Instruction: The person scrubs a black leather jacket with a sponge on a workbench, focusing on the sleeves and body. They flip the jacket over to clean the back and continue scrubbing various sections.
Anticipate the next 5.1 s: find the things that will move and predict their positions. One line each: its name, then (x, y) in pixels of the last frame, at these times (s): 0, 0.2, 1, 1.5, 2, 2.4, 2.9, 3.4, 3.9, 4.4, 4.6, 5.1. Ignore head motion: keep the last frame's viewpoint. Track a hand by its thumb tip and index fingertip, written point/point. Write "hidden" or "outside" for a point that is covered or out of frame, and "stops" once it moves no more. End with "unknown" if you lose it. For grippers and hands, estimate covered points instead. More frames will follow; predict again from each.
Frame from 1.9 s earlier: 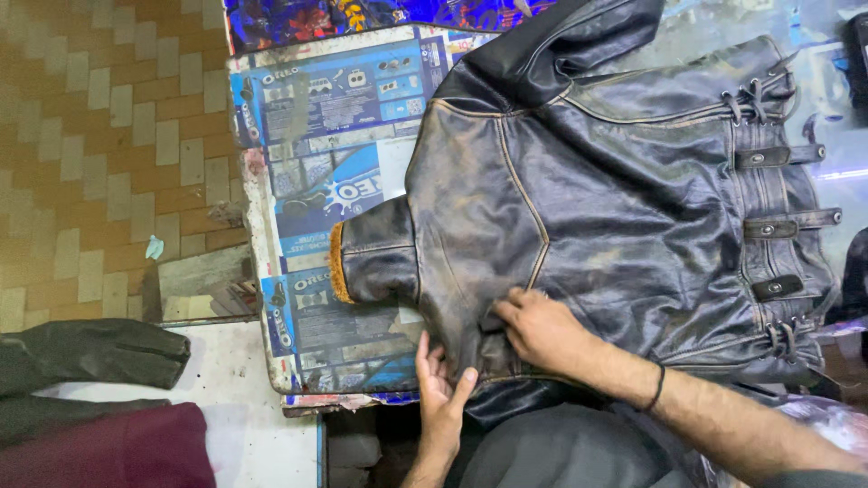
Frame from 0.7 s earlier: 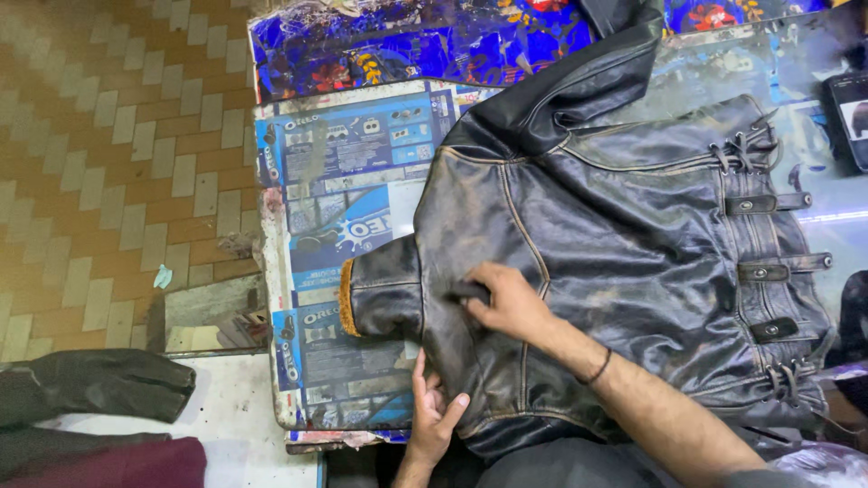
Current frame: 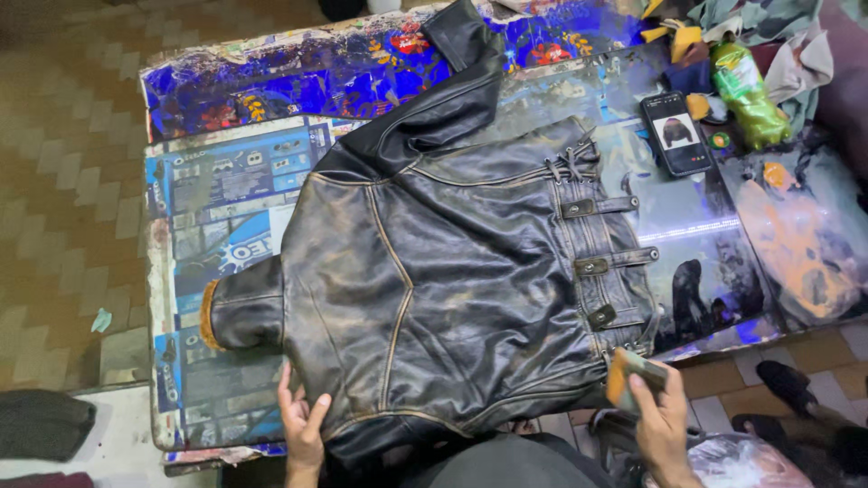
black leather jacket: (448, 278) (450, 282) (463, 297) (457, 313) (433, 288) (436, 286) (431, 279) (436, 280) (436, 283) (434, 288) (431, 286) (431, 277)
orange and grey sponge: (633, 380) (664, 394) (685, 368) (518, 165) (519, 167) (513, 208) (499, 221) (468, 215) (463, 225) (445, 247) (445, 244) (458, 213)
left hand: (326, 398)/(291, 362) (327, 395)/(299, 364) (358, 439)/(329, 426) (300, 408)/(301, 423) (405, 240)/(409, 227) (426, 203)/(423, 172) (425, 192)/(423, 177) (412, 196)/(409, 188) (415, 207)/(414, 191) (421, 191)/(421, 194) (419, 193)/(419, 188) (414, 198)/(412, 182)
right hand: (633, 380)/(636, 364) (668, 390)/(667, 374) (684, 361)/(689, 346) (519, 161)/(521, 149) (518, 168)/(524, 154) (520, 204)/(521, 192) (506, 214)/(506, 204) (476, 206)/(468, 194) (470, 214)/(463, 201) (450, 240)/(452, 229) (448, 239)/(448, 228) (454, 205)/(462, 203)

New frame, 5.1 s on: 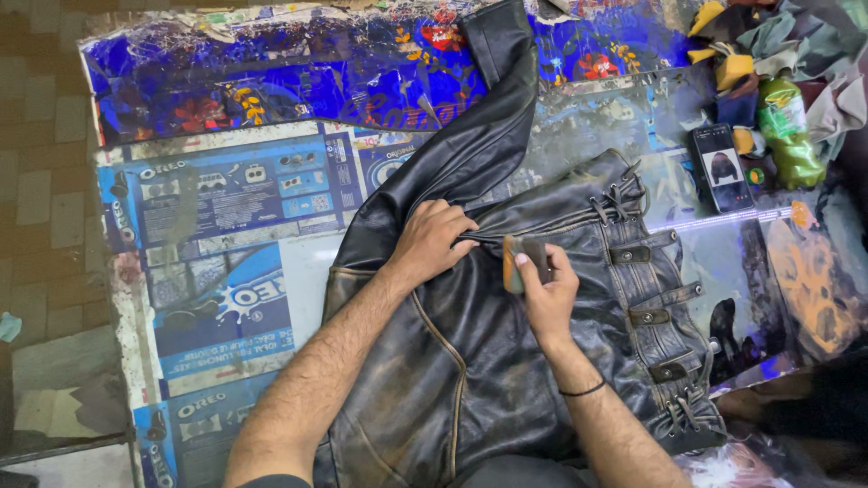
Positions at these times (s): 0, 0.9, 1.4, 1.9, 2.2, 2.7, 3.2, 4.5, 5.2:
black leather jacket: (499, 342) (501, 345) (501, 344) (503, 346) (515, 342) (520, 337) (514, 325) (495, 310) (477, 322)
orange and grey sponge: (523, 263) (465, 252) (565, 267) (532, 276) (458, 289) (488, 251) (550, 259) (549, 342) (609, 407)
left hand: (474, 246)/(473, 228) (456, 258)/(460, 185) (441, 184)/(431, 159) (372, 248)/(328, 245) (357, 268)/(350, 283) (340, 279)/(346, 285) (319, 320)/(324, 312) outside outside
right hand: (520, 255)/(526, 251) (482, 260)/(485, 241) (577, 262)/(580, 249) (542, 281)/(544, 259) (490, 282)/(475, 269) (500, 269)/(485, 253) (541, 282)/(527, 266) (559, 366)/(537, 357) (623, 426)/(604, 414)

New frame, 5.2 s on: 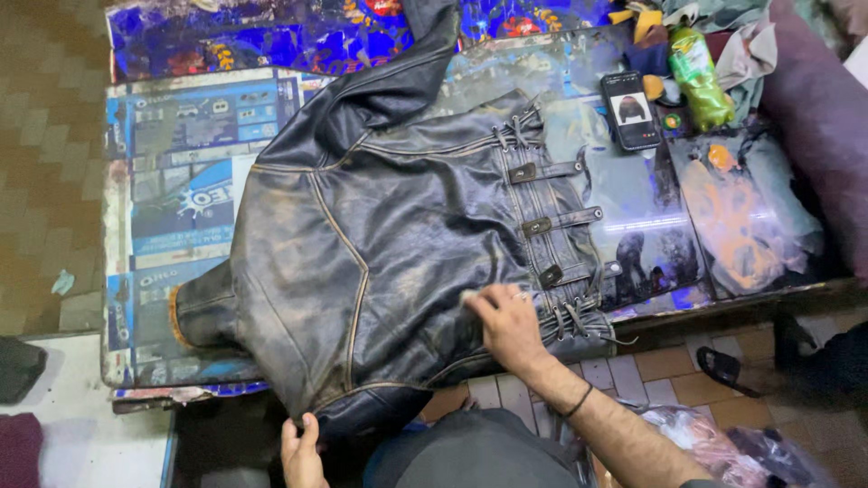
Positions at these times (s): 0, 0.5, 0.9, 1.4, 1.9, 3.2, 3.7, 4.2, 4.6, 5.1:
orange and grey sponge: (472, 301) (561, 297) (642, 350) (592, 351) (590, 352) (544, 283) (551, 258) (533, 258) (528, 276) (500, 279)
left hand: (309, 414)/(309, 406) (333, 404)/(316, 390) (321, 410)/(317, 393) (341, 406)/(337, 393) (337, 402)/(339, 390) unknown
right hand: (486, 320)/(466, 305) (570, 315)/(560, 293) (646, 348)/(647, 334) (596, 352)/(595, 333) (592, 353)/(589, 336) (549, 286)/(550, 273) (557, 257)/(557, 243) (540, 252)/(541, 240) (538, 277)/(552, 263) (502, 295)/(522, 279)

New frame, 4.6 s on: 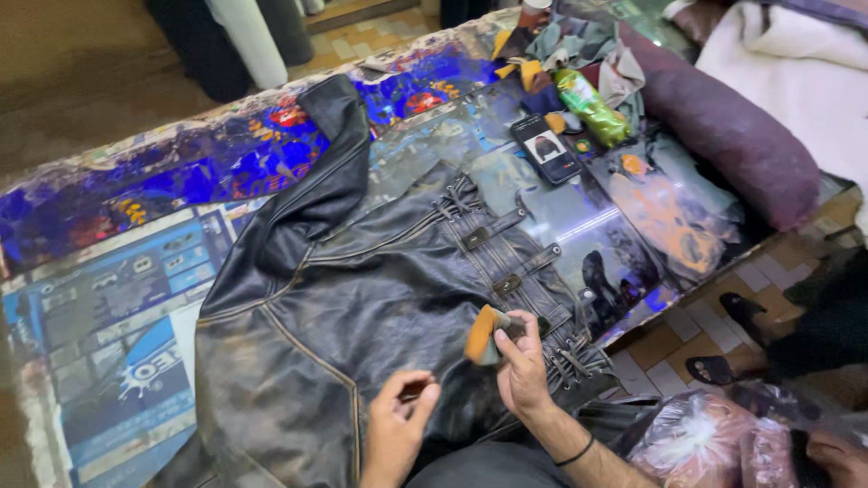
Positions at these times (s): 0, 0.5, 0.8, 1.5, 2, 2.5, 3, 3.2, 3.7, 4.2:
orange and grey sponge: (491, 335) (466, 348) (463, 353) (470, 375) (493, 306) (428, 308) (453, 275) (433, 296) (463, 283) (494, 403)
left hand: (435, 392)/(431, 378) (452, 368)/(437, 367) (452, 367)/(434, 362) (458, 395)/(445, 382) (392, 394)/(363, 359) (364, 405)/(315, 363) (368, 405)/(320, 365) (371, 406)/(322, 364) (386, 437)/(350, 394) (401, 451)/(356, 398)
right hand: (501, 333)/(509, 315) (473, 364)/(487, 341) (482, 357)/(479, 348) (491, 375)/(488, 347) (490, 309)/(491, 291) (449, 302)/(430, 295) (459, 292)/(438, 287) (451, 292)/(431, 289) (486, 292)/(461, 280) (524, 405)/(494, 400)

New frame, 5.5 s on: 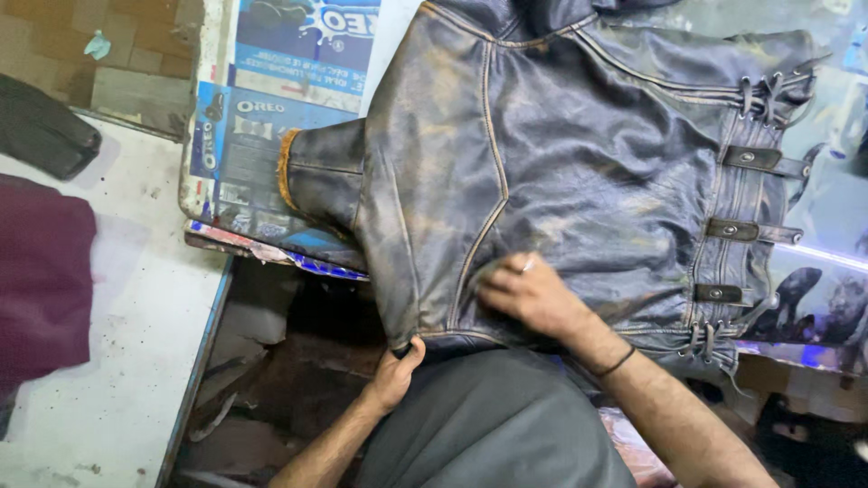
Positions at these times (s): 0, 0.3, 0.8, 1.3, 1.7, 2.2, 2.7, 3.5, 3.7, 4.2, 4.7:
black leather jacket: (556, 197) (553, 200) (550, 203) (554, 213) (538, 209) (546, 209) (550, 196) (501, 189) (501, 178) stops
orange and grey sponge: (483, 281) (470, 280) (606, 301) (529, 255) (576, 138) (534, 169) (503, 226) (782, 385) (727, 392) (676, 382) (678, 379)
left hand: (419, 338)/(431, 328) (415, 340)/(422, 320) (408, 327)/(376, 306) (395, 303)/(404, 300) (387, 309)/(396, 298) (402, 318)/(398, 297) (406, 322)/(409, 307) (400, 314)/(394, 299) (412, 310)/(403, 294) (425, 309)/(417, 300) (425, 305)/(421, 302)
right hand: (499, 309)/(473, 292) (492, 300)/(463, 286) (625, 319)/(598, 295) (554, 277)/(528, 259) (581, 158)/(564, 137) (551, 184)/(531, 165) (518, 234)/(495, 225) (793, 385)/(802, 372) (734, 395)/(745, 379) (682, 390)/(681, 375) (682, 388)/(682, 375)

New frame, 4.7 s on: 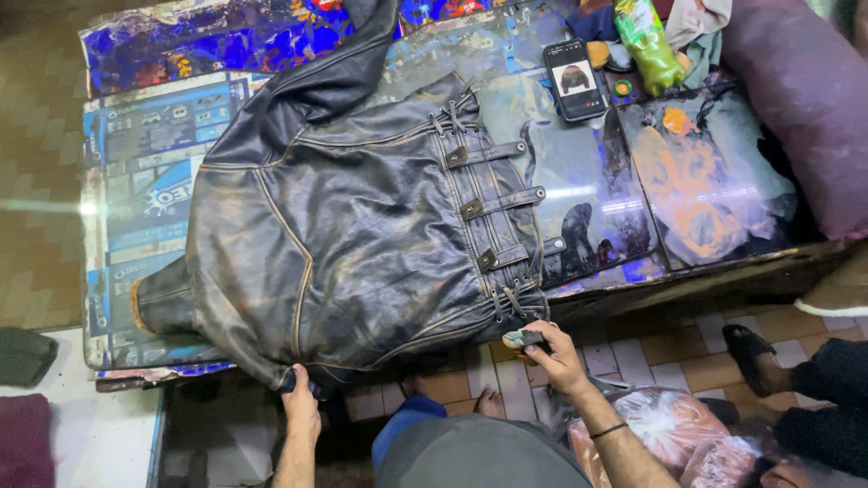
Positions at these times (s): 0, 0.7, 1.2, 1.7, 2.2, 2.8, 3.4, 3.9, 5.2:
black leather jacket: (350, 241) (350, 238) (349, 238) (352, 240) (348, 228) (457, 396) (339, 215) (319, 211) (317, 218)
orange and grey sponge: (522, 340) (562, 288) (538, 244) (548, 270) (518, 345) (830, 207) (556, 249) (495, 334) (395, 248)
left hand: (298, 356)/(301, 357) (298, 357)/(302, 359) (296, 355)/(301, 360) (298, 356)/(301, 358) (295, 338)/(299, 339) (106, 247)/(108, 218) (336, 274)/(284, 242) (71, 93)/(73, 61) (395, 258)/(361, 234)
right hand: (528, 347)/(524, 335) (573, 299)/(566, 281) (553, 243)/(529, 239) (575, 276)/(556, 262) (526, 353)/(523, 340) (867, 215)/(815, 207) (561, 242)/(561, 227) (500, 340)/(497, 325) (559, 103)/(580, 71)

